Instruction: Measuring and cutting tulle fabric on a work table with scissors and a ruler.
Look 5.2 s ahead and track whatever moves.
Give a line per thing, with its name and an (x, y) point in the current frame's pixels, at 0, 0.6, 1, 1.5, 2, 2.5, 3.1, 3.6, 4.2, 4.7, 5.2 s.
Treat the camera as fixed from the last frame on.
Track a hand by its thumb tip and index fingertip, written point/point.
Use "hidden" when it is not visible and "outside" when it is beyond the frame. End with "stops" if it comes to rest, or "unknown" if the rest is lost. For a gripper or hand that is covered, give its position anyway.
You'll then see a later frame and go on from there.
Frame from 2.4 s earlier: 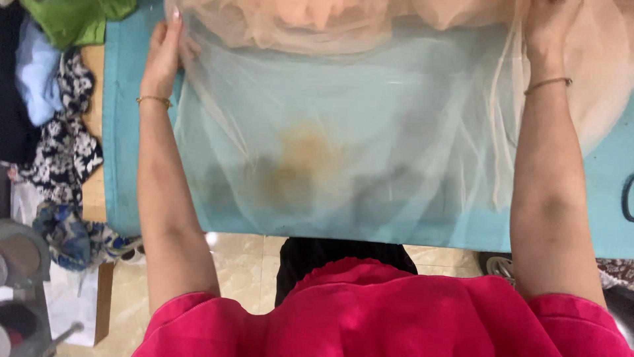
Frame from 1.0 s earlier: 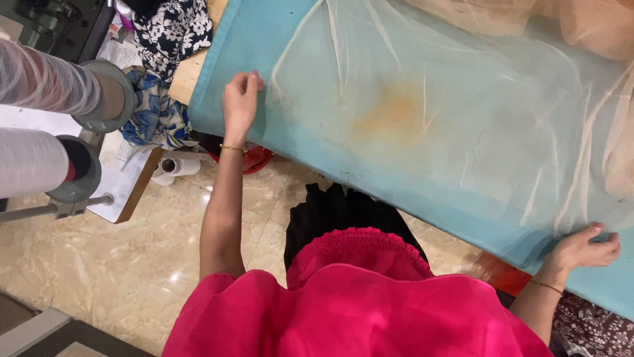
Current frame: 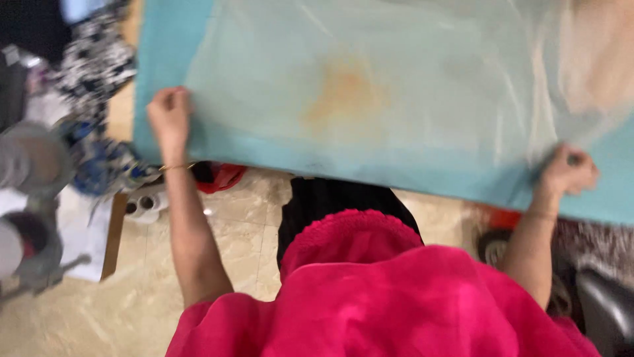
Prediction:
peach tulle garment: (416, 55) (414, 72) (423, 68) (414, 72) (399, 71) (395, 67) (386, 60) (395, 66) (413, 67) (397, 59) (389, 67)
left hand: (181, 92)/(184, 94) (171, 98)/(169, 102) (183, 107)/(169, 101) (354, 145)/(361, 136) (336, 151)/(336, 146) (331, 149)/(331, 144) (357, 149)/(347, 131) (380, 147)/(366, 127) (268, 162)/(256, 156) (188, 145)/(184, 149) (256, 171)/(249, 156)
right hand: (566, 149)/(572, 152) (576, 159)/(602, 161) (574, 168)/(623, 163) (465, 161)/(464, 149) (451, 165)/(453, 153) (448, 169)/(451, 157) (473, 137)/(484, 111) (508, 42)/(522, 16) (384, 156)/(380, 135) (358, 155)/(353, 132) (295, 182)/(288, 156)

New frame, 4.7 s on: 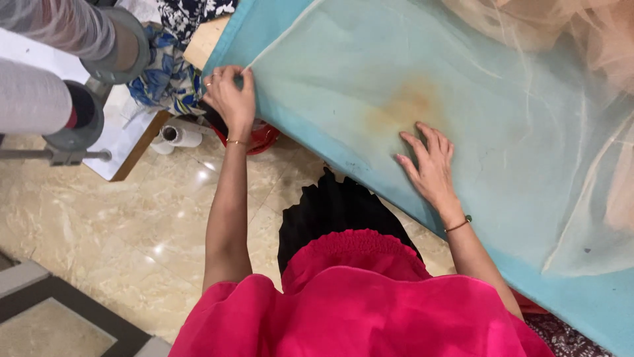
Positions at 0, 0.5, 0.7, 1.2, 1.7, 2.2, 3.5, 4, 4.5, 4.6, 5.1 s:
peach tulle garment: (480, 89) (474, 91) (475, 89) (475, 88) (472, 92) (470, 90) (476, 84) (483, 86) (493, 76) (497, 72) (528, 63)
left hand: (248, 72)/(243, 74) (300, 126)/(303, 109) (290, 113)/(287, 104) (255, 81)/(242, 68) (257, 84)/(252, 81) (264, 93)/(257, 90) (268, 61)/(267, 64) (269, 68)/(264, 65) (271, 61)/(266, 59) (273, 59)/(268, 55) (245, 30)/(246, 25)
right hand: (398, 158)/(404, 135) (331, 153)/(337, 127) (333, 143)/(339, 135) (331, 151)/(334, 145) (327, 151)/(329, 139) (327, 153)/(327, 138) (316, 153)/(315, 135) (318, 153)/(313, 136) (385, 49)/(384, 28) (403, 5)/outside outside

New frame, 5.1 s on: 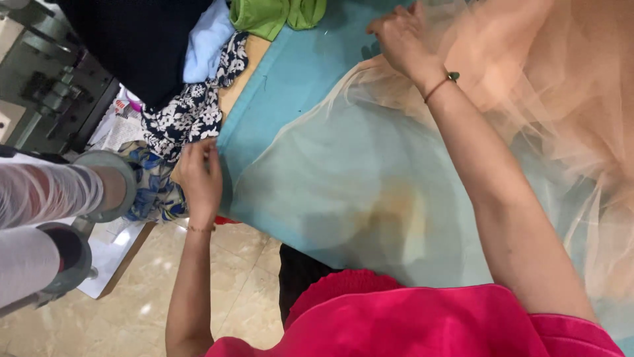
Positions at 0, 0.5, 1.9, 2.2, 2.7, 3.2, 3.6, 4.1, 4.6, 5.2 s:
peach tulle garment: (475, 149) (461, 122) (459, 119) (466, 128) (480, 141) (481, 144) (462, 154) (445, 189) (443, 198) (444, 202)
left hand: (217, 150)/(218, 146) (319, 74)/(320, 76) (300, 74)/(295, 73) (314, 56)/(310, 56) (319, 65)/(313, 65) (302, 79)/(289, 70) (258, 154)/(251, 154) (257, 173)/(253, 174) (239, 168)/(240, 172) (281, 211)/(281, 200)
right hand: (377, 42)/(373, 38) (392, 27)/(395, 27) (368, 59)/(366, 22) (414, 99)/(427, 76) (425, 106)/(438, 97) (427, 109)/(437, 94) (405, 169)/(415, 147) (361, 261)/(359, 241) (372, 257)/(366, 249) (355, 266)/(352, 250)

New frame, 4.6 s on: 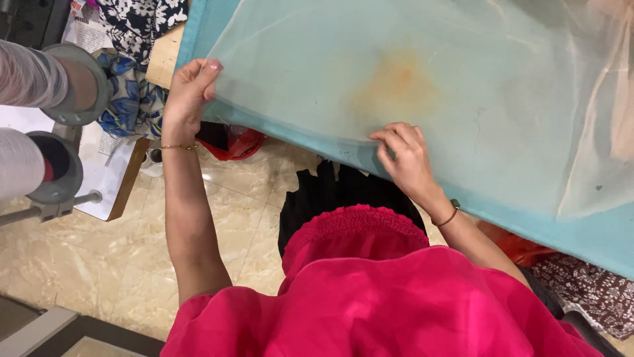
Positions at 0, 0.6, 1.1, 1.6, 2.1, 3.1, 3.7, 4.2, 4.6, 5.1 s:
peach tulle garment: (461, 55) (461, 62) (468, 79) (466, 80) (462, 75) (452, 71) (464, 72) (456, 63) (471, 45) (469, 34)
left hand: (218, 64)/(220, 70) (275, 112)/(272, 98) (308, 121)/(307, 106) (359, 139)/(362, 123) (440, 187)/(445, 182) (446, 207)/(456, 195) (494, 230)/(527, 202) (492, 227)/(526, 200) (507, 197)/(538, 166) (544, 104)/(559, 56)
right hand: (381, 145)/(374, 136) (364, 159)/(358, 142) (410, 164)/(409, 146) (515, 193)/(516, 175) (455, 200)/(469, 184) (580, 225)/(579, 215) (557, 231)/(556, 234) outside outside (607, 41)/(621, 38)

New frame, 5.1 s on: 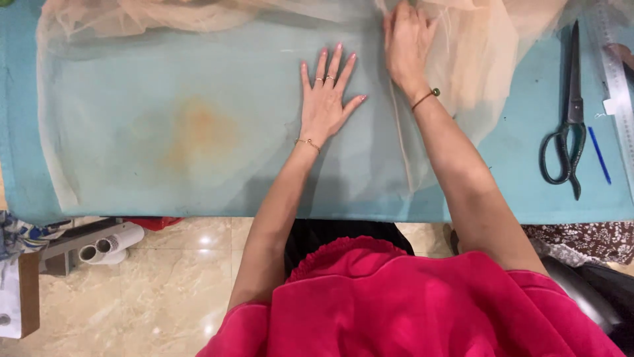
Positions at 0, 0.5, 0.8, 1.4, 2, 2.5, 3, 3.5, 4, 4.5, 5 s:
peach tulle garment: (272, 69) (267, 70) (261, 70) (254, 65) (252, 58) (254, 58) (259, 70) (255, 85) (258, 90) (267, 64) (269, 68)
left hand: (365, 97)/(351, 55) (364, 93)/(345, 52) (310, 75)/(290, 46) (265, 97)/(245, 77) (272, 92)/(251, 71) (273, 91)/(250, 69) (264, 112)/(250, 91) (225, 199)/(224, 191) (247, 174)/(237, 158) (265, 111)/(247, 74) (264, 114)/(248, 75)
right hand: (388, 21)/(396, 15) (389, 32)/(395, 4) (320, 72)/(320, 43) (254, 75)/(232, 61) (236, 38)/(235, 18) (240, 24)/(241, 19) (291, 123)/(286, 105) (296, 168)/(292, 155) (277, 131)/(272, 119) (250, 1)/outside outside

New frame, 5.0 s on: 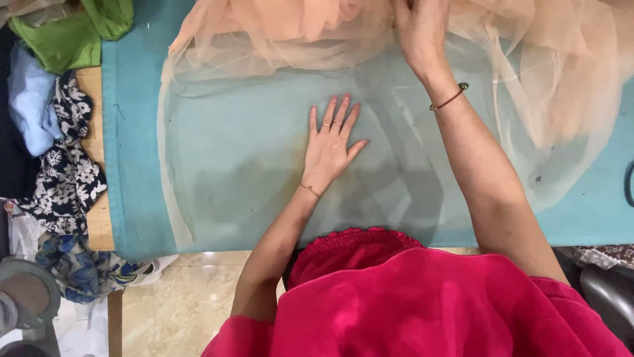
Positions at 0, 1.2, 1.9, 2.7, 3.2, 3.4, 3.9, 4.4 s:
peach tulle garment: (381, 99) (347, 106) (345, 109) (397, 117) (386, 108) (373, 108) (343, 89) (332, 84)
left hand: (366, 141)/(356, 104) (165, 199)/(120, 200) (163, 203)/(169, 197) (338, 108)/(353, 72) (212, 107)/(221, 76) (136, 84)/(131, 72) (140, 96)/(152, 104) (139, 90)/(138, 90)
right hand: outside/(404, 4) (361, 187)/(358, 168) (186, 195)/(184, 178) (202, 263)/(197, 249) (188, 255)/(187, 247) (178, 245)/(178, 239) (200, 255)/(184, 240) (250, 194)/(236, 177)

